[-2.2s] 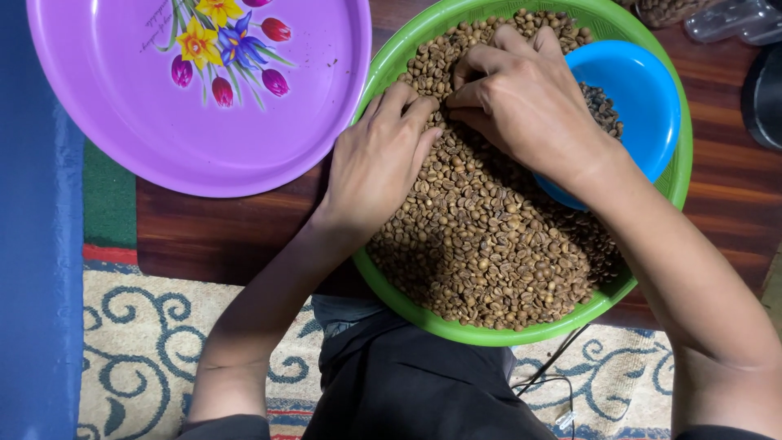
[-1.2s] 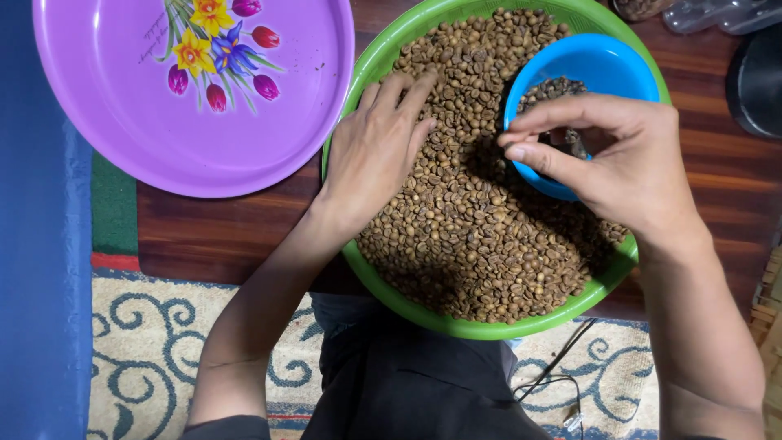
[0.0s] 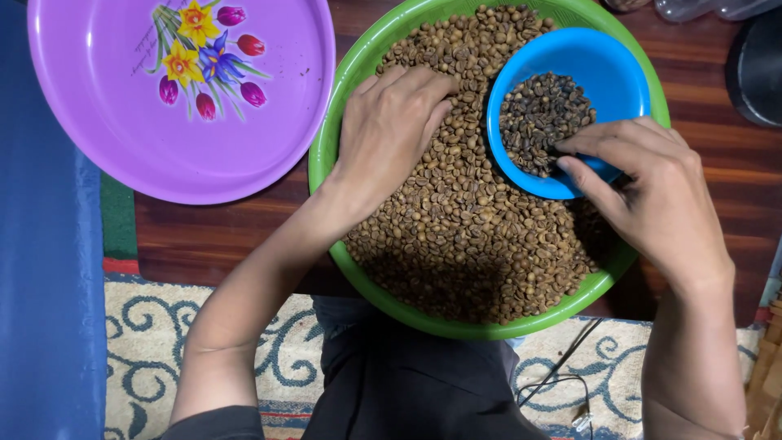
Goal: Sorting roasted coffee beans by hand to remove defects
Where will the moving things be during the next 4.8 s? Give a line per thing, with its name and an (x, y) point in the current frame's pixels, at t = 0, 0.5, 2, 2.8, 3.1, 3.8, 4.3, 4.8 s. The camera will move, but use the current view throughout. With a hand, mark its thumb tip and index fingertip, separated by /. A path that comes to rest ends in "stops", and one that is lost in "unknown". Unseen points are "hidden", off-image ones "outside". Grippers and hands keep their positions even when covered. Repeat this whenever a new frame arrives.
left hand: (448, 107)/(452, 85) (462, 127)/(461, 121) (365, 126)/(392, 98) (411, 128)/(411, 101) (389, 120)/(406, 102) (418, 131)/(419, 99) (404, 139)/(414, 107) (401, 148)/(395, 138)
right hand: (559, 167)/(561, 147) (546, 172)/(547, 154) (523, 197)/(523, 180) (525, 205)/(525, 188) (526, 207)/(525, 190) (525, 212)/(523, 194) (511, 235)/(514, 212) (468, 268)/(469, 241)

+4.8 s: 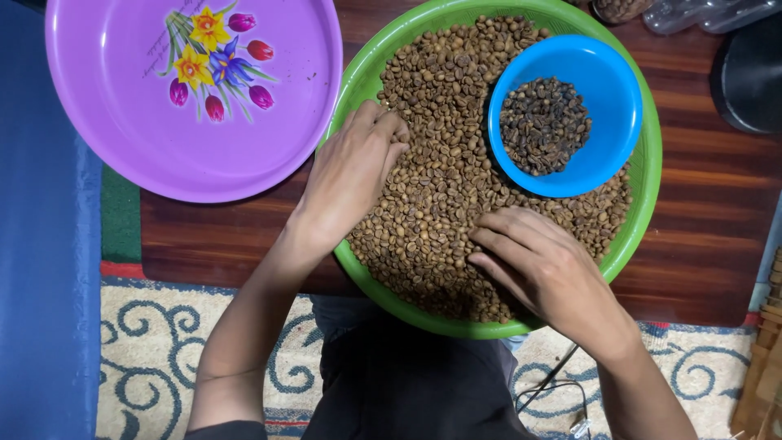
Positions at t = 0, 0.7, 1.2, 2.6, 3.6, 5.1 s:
left hand: (404, 149)/(399, 140) (424, 126)/(412, 75) (432, 140)/(440, 113) (476, 228)/(493, 220) (370, 107)/(385, 77) (455, 232)/(450, 171)
right hand: (471, 264)/(471, 238) (490, 256)/(483, 227) (489, 255)/(483, 228) (478, 233)/(489, 224) (549, 151)/(551, 131) (500, 241)/(491, 213)

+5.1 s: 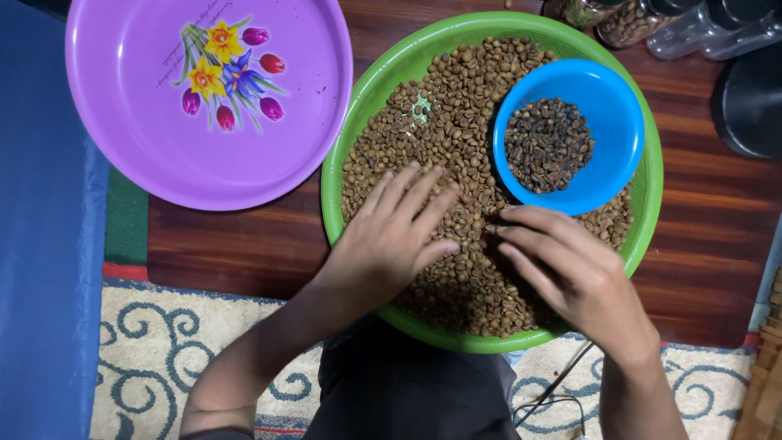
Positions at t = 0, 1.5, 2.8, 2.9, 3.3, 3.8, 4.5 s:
left hand: (461, 249)/(457, 189) (371, 146)/(393, 120) (491, 214)/(485, 204) (491, 218)/(491, 210) (470, 230)/(472, 224) (433, 297)/(420, 226) (437, 233)/(435, 181)
right hand: (505, 260)/(497, 232) (436, 183)/(439, 150) (498, 224)/(503, 207) (497, 231)/(500, 212) (482, 242)/(484, 231) (555, 337)/(568, 266) (522, 283)/(497, 222)

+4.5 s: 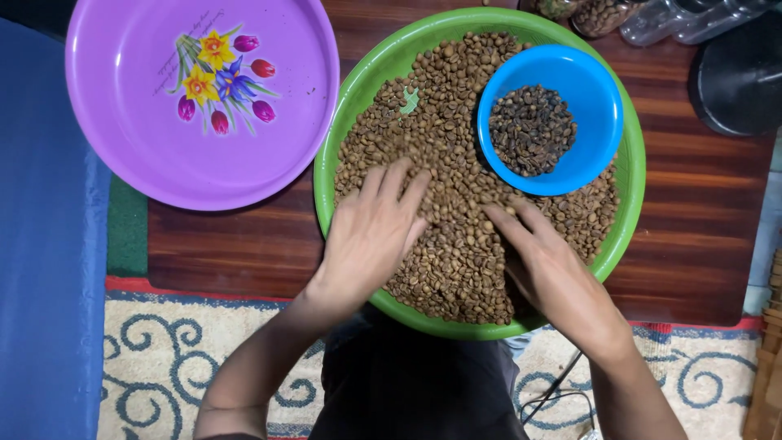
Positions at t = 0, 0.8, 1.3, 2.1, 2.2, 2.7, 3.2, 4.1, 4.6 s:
small blue plastic bowl: (550, 120) (549, 115) (551, 110) (551, 110) (551, 110) (554, 99) stops
left hand: (428, 221)/(422, 169) (473, 280)/(446, 188) (462, 224)/(447, 145) (418, 202)/(442, 148) (428, 212)/(438, 155) (454, 223)/(446, 144) (443, 205)/(440, 132) (426, 219)/(429, 183) (438, 204)/(435, 185)
right hand: (514, 265)/(485, 205) (534, 194)/(541, 177) (533, 234)/(538, 216) (453, 266)/(453, 233) (467, 261)/(462, 229) (488, 228)/(483, 201) (486, 256)/(485, 224) (489, 198)/(498, 180) (495, 199)/(505, 186)

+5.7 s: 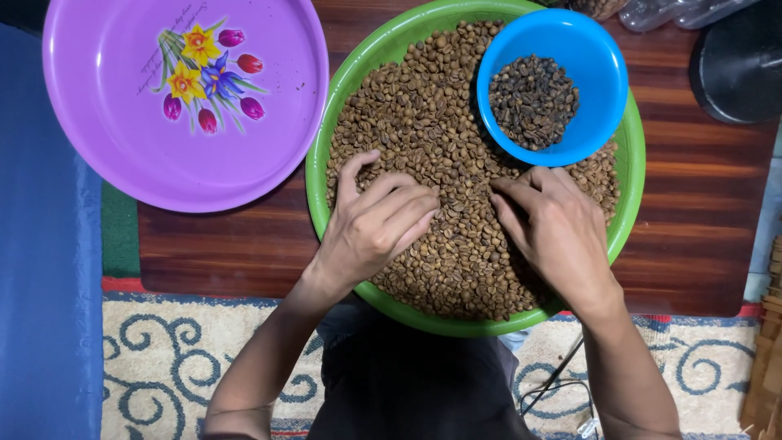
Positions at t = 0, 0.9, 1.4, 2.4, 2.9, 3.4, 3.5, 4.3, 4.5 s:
roasted coffee bean: hidden hidden hidden (530, 213) (522, 194) (541, 123) (536, 125) hidden hidden
left hand: (438, 204)/(437, 200) (438, 202)/(443, 195) (453, 214)/(462, 197) (442, 210)/(444, 194) (438, 209)/(439, 191) (455, 217)/(460, 199) (457, 221)/(467, 205) (485, 220)/(482, 209) (482, 223)/(473, 208)
right hand: (493, 201)/(497, 180) (517, 214)/(532, 203) (498, 212)/(500, 184) (530, 222)/(535, 207) (528, 203)/(532, 186) (545, 132)/(544, 121) (537, 135)/(540, 119) (492, 231)/(496, 208) (484, 226)/(485, 210)

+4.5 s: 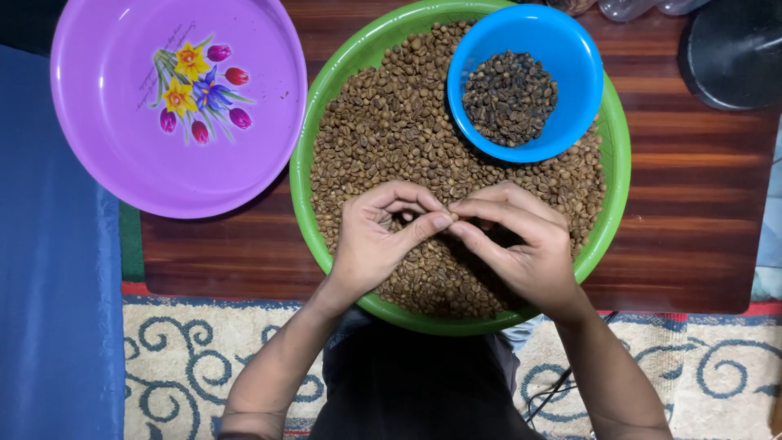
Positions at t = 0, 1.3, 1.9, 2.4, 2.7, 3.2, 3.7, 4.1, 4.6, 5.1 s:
left hand: (450, 221)/(441, 207) (417, 242)/(420, 230) (450, 239)/(443, 231) (438, 231)/(438, 227) (427, 230)/(430, 222) (439, 199)/(439, 195) (479, 109)/(482, 103) (493, 118)/(486, 101) (391, 188)/(392, 174) (347, 216)/(350, 199)
right hand: (451, 224)/(450, 208) (446, 240)/(448, 225) (479, 229)/(482, 216) (460, 248)/(462, 239) (465, 249)/(452, 243) (470, 219)/(470, 212) (518, 153)/(524, 154) (481, 187)/(485, 167) (470, 183)/(474, 174) (524, 125)/(530, 109)

